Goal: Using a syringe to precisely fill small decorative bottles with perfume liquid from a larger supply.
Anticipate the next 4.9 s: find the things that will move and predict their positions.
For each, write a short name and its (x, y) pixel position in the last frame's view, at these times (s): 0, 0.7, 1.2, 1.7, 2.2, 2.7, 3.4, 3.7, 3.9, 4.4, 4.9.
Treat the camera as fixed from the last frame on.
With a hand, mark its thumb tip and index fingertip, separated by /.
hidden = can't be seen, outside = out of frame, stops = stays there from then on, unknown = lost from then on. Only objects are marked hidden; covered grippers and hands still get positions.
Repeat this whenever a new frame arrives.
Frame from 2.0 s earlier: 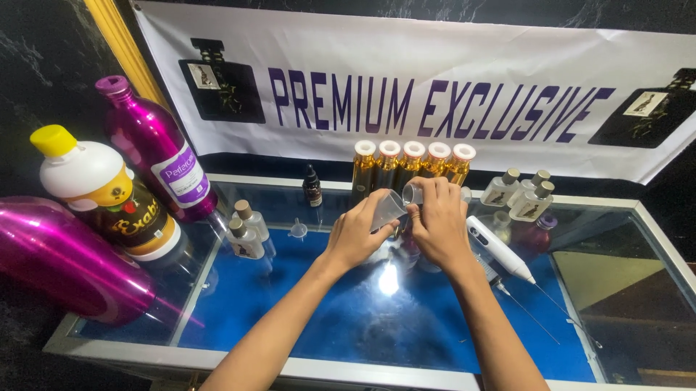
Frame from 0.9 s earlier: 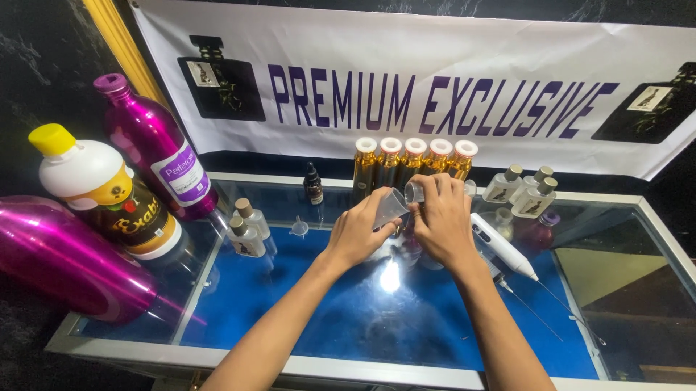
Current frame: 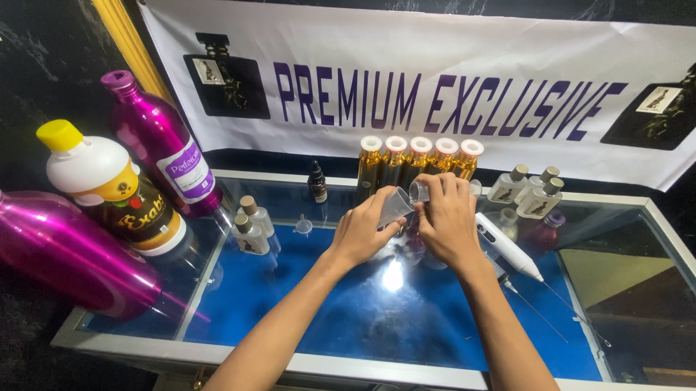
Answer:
large clear measuring cup: (393, 209) (392, 209) (393, 210) (392, 211) (393, 211) (393, 211) (380, 204) (381, 204) (379, 203) (383, 203) (391, 211)
left hand: (403, 220)/(396, 192) (405, 221)/(397, 192) (405, 220)/(397, 192) (406, 221)/(397, 191) (406, 221)/(397, 193) (404, 222)/(398, 194) (397, 209)/(382, 187) (402, 209)/(383, 190) (399, 210)/(381, 195) (393, 222)/(383, 203) (397, 223)/(386, 213)
right hand: (417, 203)/(416, 183) (418, 202)/(417, 183) (418, 204)/(417, 182) (418, 205)/(416, 184) (418, 205)/(415, 184) (418, 207)/(412, 183) (426, 192)/(432, 179) (418, 201)/(430, 187) (414, 214)/(425, 206) (415, 215)/(423, 216) (389, 217)/(398, 190)

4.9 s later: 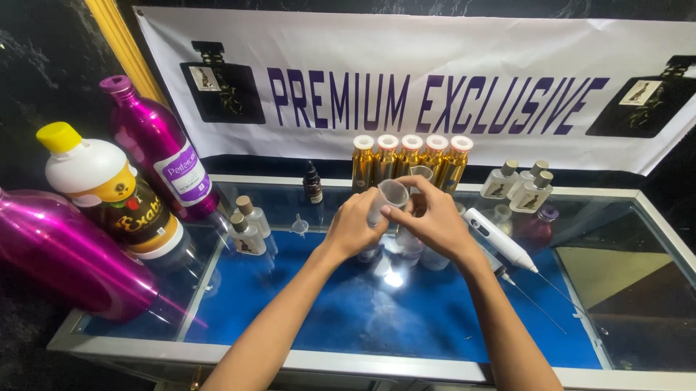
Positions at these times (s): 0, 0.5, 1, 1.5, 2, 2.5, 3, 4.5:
large clear measuring cup: (385, 205) (415, 200) (411, 200) (412, 204) (410, 203) (412, 203) (412, 199) (415, 196)
left hand: (392, 218)/(380, 209) (370, 222)/(385, 210) (365, 213)/(378, 210) (363, 210)/(374, 208) (364, 209)/(374, 208) (365, 210)/(376, 209) (366, 210)/(375, 210) (373, 213)/(381, 211)
right hand: (383, 210)/(391, 184) (399, 204)/(416, 186) (394, 204)/(410, 185) (397, 205)/(412, 187) (395, 206)/(410, 185) (396, 203)/(412, 186) (398, 202)/(412, 185) (397, 200)/(413, 179)

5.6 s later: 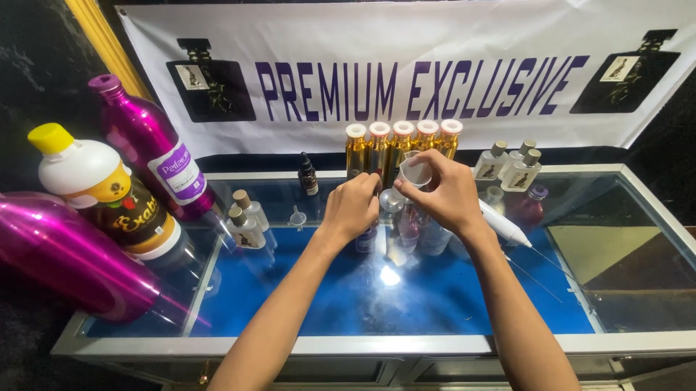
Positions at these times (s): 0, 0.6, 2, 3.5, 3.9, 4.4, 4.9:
large clear measuring cup: (409, 179) (410, 179) (410, 180) (408, 182) (408, 187) (402, 188) (403, 193)
left hand: (370, 196)/(375, 193) (369, 195)/(377, 190) (373, 190)/(378, 183) (375, 188)/(380, 181) (376, 188)/(382, 182) (366, 182)/(375, 176) (359, 178)/(367, 175)
right hand: (395, 183)/(408, 164) (395, 184)/(409, 164) (393, 186)/(407, 165) (389, 186)/(405, 168) (392, 189)/(408, 177) (384, 188)/(403, 170) (392, 218)/(413, 222)

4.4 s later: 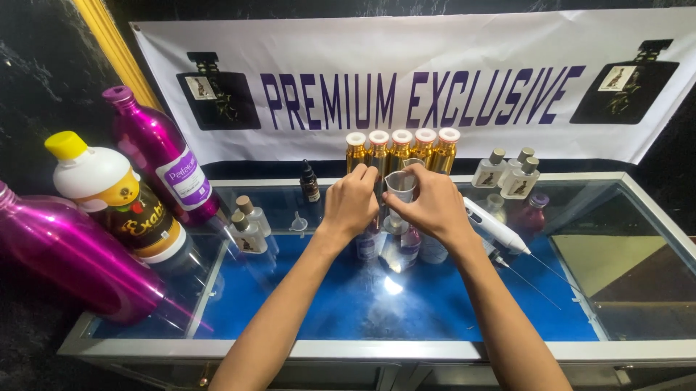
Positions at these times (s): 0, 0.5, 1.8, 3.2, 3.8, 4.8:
large clear measuring cup: (399, 195) (400, 200) (296, 226) stops
gold bottle with white top: (422, 152) (422, 152) (422, 152) (422, 152) (428, 157) (421, 176)
left hand: (365, 190)/(374, 184) (358, 186)/(366, 183) (396, 200)/(405, 210) (399, 220)/(405, 219) (391, 224)/(395, 219) (392, 224)/(393, 222)
right hand: (382, 195)/(401, 178) (390, 225)/(411, 229) (366, 239)/(381, 234) (380, 236)/(389, 227) (423, 172)/(430, 136) (418, 175)/(431, 169)

